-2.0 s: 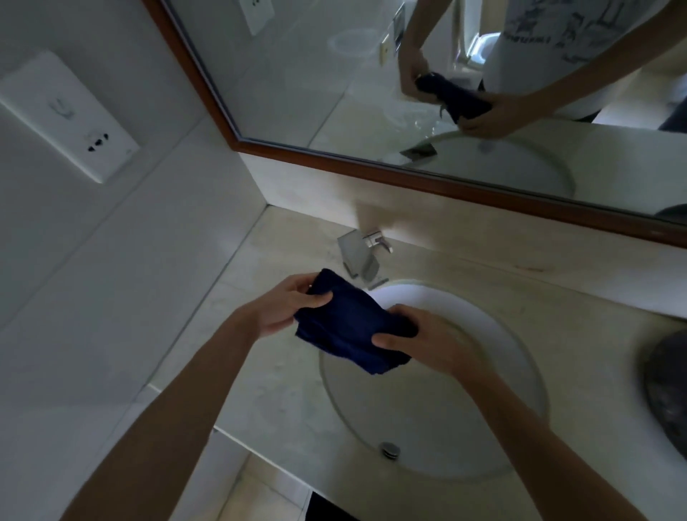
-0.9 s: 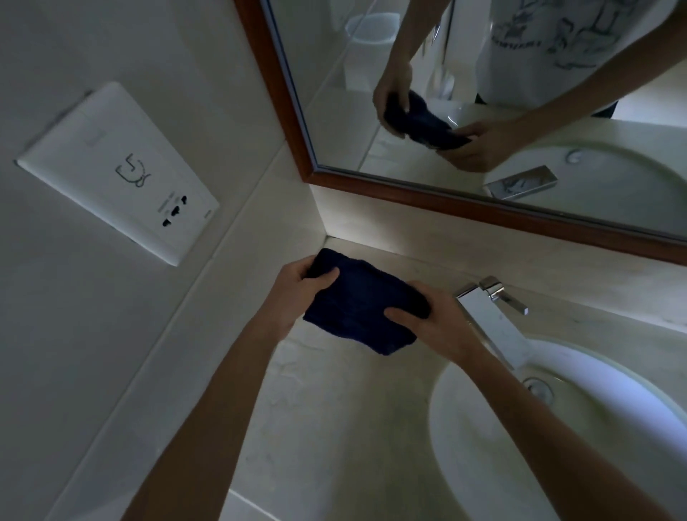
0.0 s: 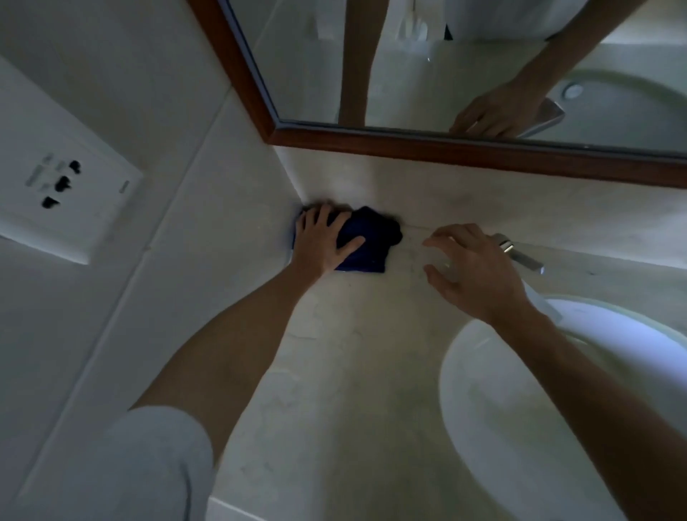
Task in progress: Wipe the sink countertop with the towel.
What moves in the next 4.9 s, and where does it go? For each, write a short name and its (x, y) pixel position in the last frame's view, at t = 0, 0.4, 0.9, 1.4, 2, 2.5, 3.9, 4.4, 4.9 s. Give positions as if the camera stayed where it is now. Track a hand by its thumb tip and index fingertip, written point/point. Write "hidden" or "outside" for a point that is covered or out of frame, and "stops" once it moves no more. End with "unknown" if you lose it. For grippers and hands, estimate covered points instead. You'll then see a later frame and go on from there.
dark blue towel: (354, 238) (349, 273) (334, 324) (317, 365) (309, 407) (325, 432) (332, 435) (378, 447) (460, 433)
left hand: (358, 238)/(342, 220) (347, 272)/(331, 250) (334, 327)/(311, 300) (312, 371)/(289, 344) (305, 412)/(282, 374) (332, 435)/(296, 393) (360, 435)/(339, 381) (408, 440)/(377, 403) (464, 407)/(445, 391)
right hand: (432, 269)/(432, 245) (463, 274)/(455, 253) (464, 294)/(464, 260) (465, 295)/(462, 260) (467, 299)/(457, 263) (467, 294)/(457, 259) (457, 277)/(469, 254) (456, 284)/(469, 254) (465, 286)/(471, 258)

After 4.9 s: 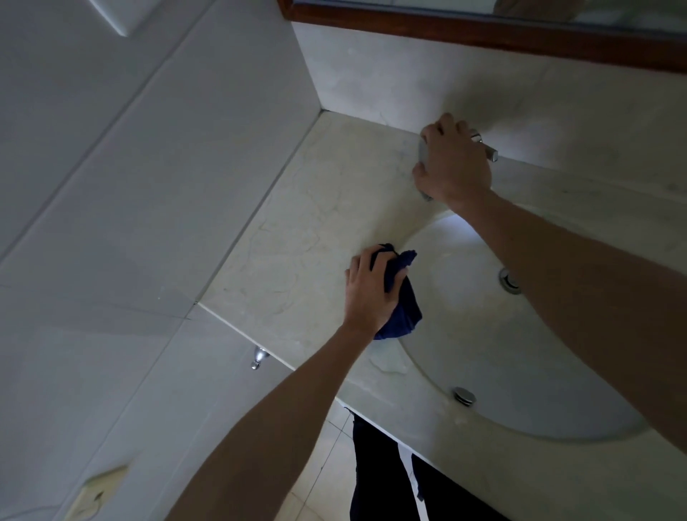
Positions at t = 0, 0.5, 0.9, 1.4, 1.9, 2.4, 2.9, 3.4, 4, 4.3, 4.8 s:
dark blue towel: (394, 293) (311, 282) (266, 303) (356, 351) (481, 364) (308, 284) (343, 267) (342, 192) (379, 163) (371, 201) (421, 245)
left hand: (401, 271)/(392, 260) (319, 261)/(314, 245) (275, 292)/(275, 275) (372, 340)/(358, 317) (490, 350)/(485, 328) (312, 262)/(308, 249) (357, 249)/(352, 236) (350, 172)/(348, 160) (408, 157)/(414, 149) (399, 199)/(401, 185) (444, 224)/(440, 216)

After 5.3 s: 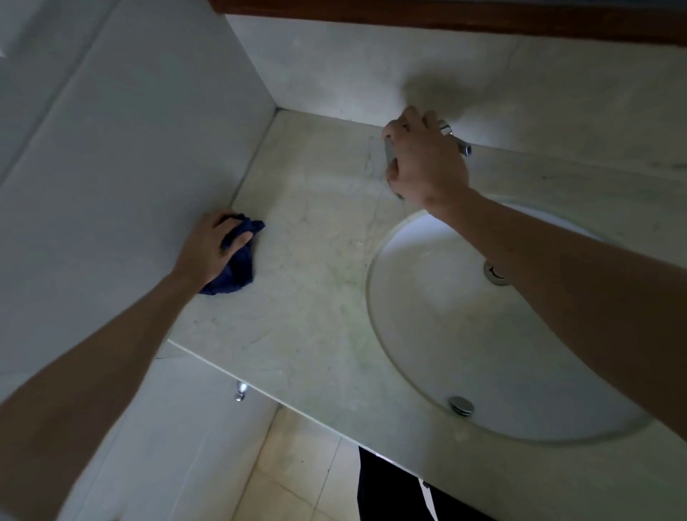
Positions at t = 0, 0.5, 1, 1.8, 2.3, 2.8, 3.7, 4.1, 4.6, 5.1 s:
dark blue towel: (233, 256) (368, 285) (335, 264) (320, 246) (320, 251) (300, 215) (308, 215) (292, 207) (279, 193) (305, 140)
left hand: (250, 228)/(242, 221) (400, 264)/(394, 254) (328, 225)/(326, 225) (301, 235)/(285, 257) (312, 243)/(310, 234) (320, 259)/(305, 244) (319, 243)/(292, 206) (283, 199)/(275, 204) (275, 180)/(276, 176) (308, 165)/(303, 139)

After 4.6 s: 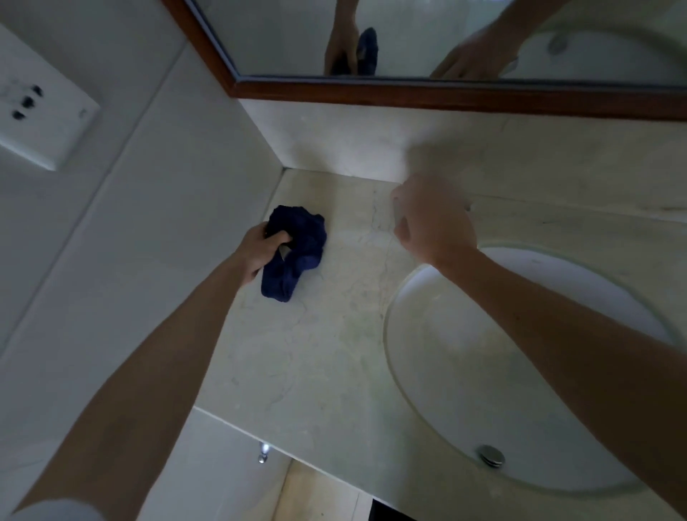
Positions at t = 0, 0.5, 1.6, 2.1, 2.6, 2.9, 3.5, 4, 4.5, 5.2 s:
dark blue towel: (292, 249) (313, 197) (313, 195) (312, 206) (282, 284) (268, 322) (268, 360) (393, 394) (326, 233) (369, 287)
left hand: (288, 238)/(288, 233) (317, 221)/(310, 196) (309, 171)/(296, 188) (312, 185)/(303, 194) (277, 266)/(269, 275) (257, 305)/(250, 318) (287, 356)/(259, 329) (420, 401)/(389, 376) (338, 241)/(328, 222) (369, 309)/(374, 280)

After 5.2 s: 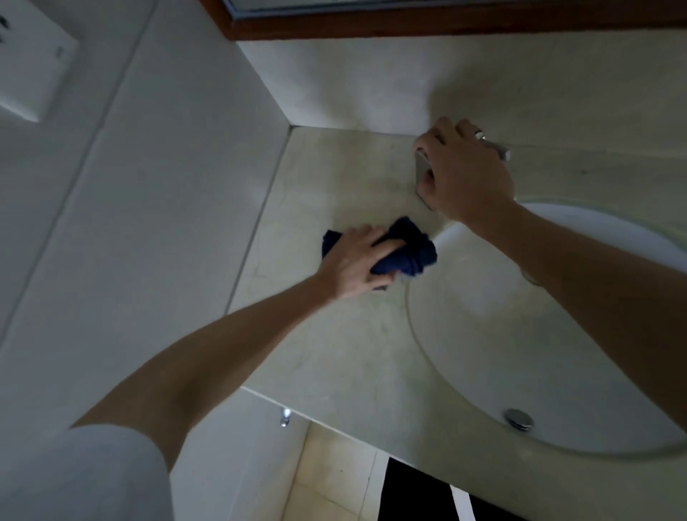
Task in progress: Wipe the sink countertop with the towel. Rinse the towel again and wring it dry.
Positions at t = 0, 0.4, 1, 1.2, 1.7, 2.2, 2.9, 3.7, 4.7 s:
dark blue towel: (389, 251) (320, 248) (350, 360) (464, 397) (363, 269) (457, 332) (449, 445) (431, 287) (485, 241)
chrome faucet lever: (497, 148) (497, 148) (497, 148) (497, 148) (497, 148) (497, 148) (497, 148) (480, 143) (485, 143)
left hand: (389, 274)/(394, 243) (326, 261)/(323, 236) (369, 352)/(339, 336) (488, 394)/(456, 368) (363, 256)/(358, 249) (470, 324)/(451, 302) (476, 434)/(438, 418) (407, 251)/(437, 250) (495, 258)/(476, 218)
right hand: (435, 171)/(437, 149) (434, 174)/(435, 149) (432, 175)/(435, 147) (434, 175)/(435, 148) (430, 174)/(434, 144) (428, 174)/(433, 143) (431, 175)/(431, 146) (498, 133)/(500, 118) (500, 145)/(493, 141)

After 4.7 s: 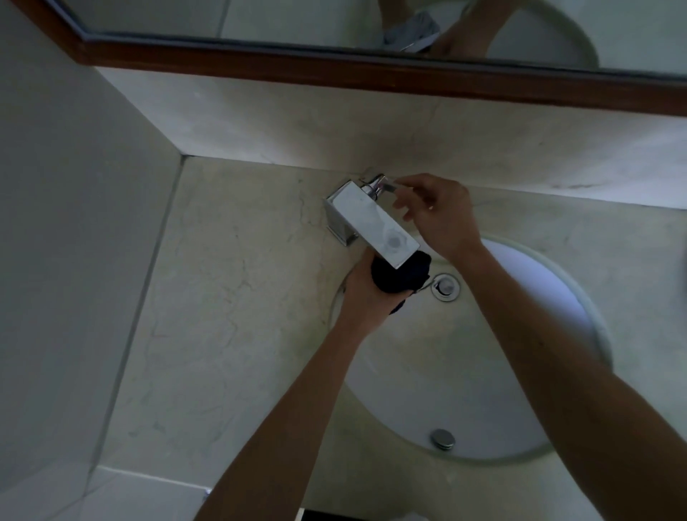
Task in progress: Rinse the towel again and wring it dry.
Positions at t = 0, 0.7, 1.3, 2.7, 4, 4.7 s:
dark blue towel: (397, 275) (392, 280) (392, 280) (399, 287) (471, 329) (471, 347)
left hand: (407, 291)/(387, 253) (419, 291)/(389, 263) (412, 276)/(395, 263) (413, 284)/(406, 280) (479, 268)/(491, 261) (483, 294)/(475, 292)
right hand: (401, 189)/(394, 185) (411, 257)/(402, 255) (417, 266)/(407, 280) (432, 264)/(429, 239) (486, 283)/(430, 309) (458, 357)/(466, 361)

